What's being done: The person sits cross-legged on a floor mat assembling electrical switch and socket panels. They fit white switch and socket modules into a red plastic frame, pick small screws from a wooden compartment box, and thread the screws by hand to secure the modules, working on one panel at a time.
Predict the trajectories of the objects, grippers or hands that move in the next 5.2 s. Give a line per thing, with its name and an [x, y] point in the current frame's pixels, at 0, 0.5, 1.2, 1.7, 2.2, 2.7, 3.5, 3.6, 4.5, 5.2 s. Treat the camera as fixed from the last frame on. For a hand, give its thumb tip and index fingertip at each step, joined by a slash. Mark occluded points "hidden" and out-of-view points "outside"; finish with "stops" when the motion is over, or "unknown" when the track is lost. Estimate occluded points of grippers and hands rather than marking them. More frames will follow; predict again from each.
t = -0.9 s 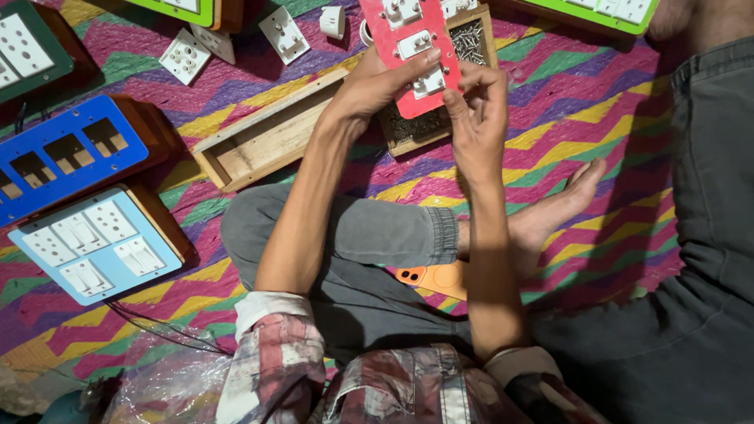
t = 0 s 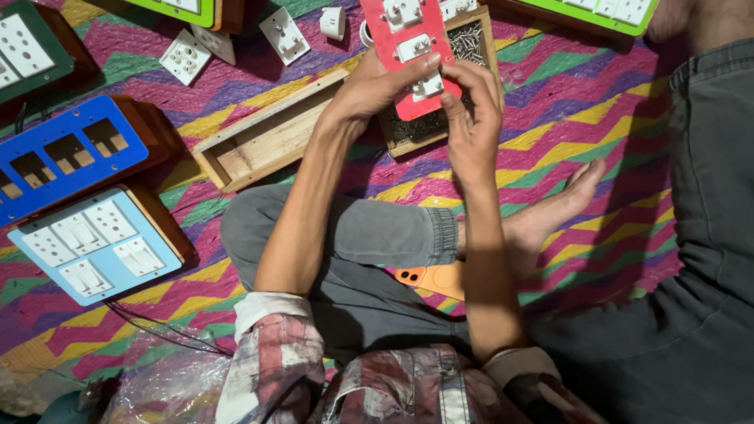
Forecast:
red switch panel with white modules: [409, 38] [409, 38] [415, 36] [462, 61] [379, 116] [374, 146] [389, 125] [397, 120] [378, 110] [286, 117]
left hand: [437, 61]/[438, 50] [438, 61]/[440, 51] [438, 69]/[444, 36] [413, 91]/[422, 4] [363, 161]/[332, 103] [428, 185]/[415, 161] [302, 275]/[260, 265] [306, 275]/[264, 265] [308, 278]/[276, 269] [302, 281]/[269, 271]
right hand: [438, 95]/[448, 71] [440, 95]/[448, 69] [433, 101]/[444, 97] [530, 84]/[491, 39] [539, 61]/[477, 40] [433, 165]/[412, 77] [356, 149]/[407, 97] [368, 151]/[414, 98] [374, 160]/[390, 80] [333, 138]/[263, 84]

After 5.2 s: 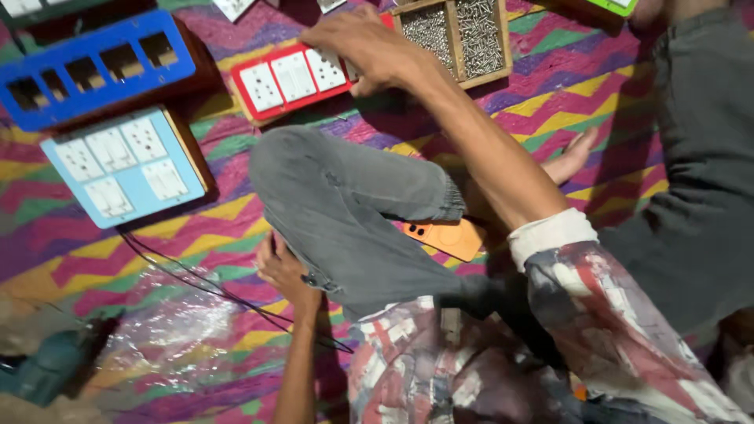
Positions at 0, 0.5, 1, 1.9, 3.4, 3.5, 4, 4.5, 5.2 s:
red switch panel with white modules: [313, 68] [306, 75] [315, 75] [319, 64] [314, 16] [313, 15] [316, 20] [326, 76] [281, 40]
long empty wooden box: [316, 85] [316, 85] [316, 85] [316, 85] [316, 85] [316, 85] [316, 85] [316, 85] [284, 64]
right hand: [353, 95]/[296, 34] [340, 104]/[278, 36] [374, 91]/[351, 20] [381, 69]/[366, 28] outside outside [384, 14]/outside [422, 75]/[387, 70] [313, 78]/outside

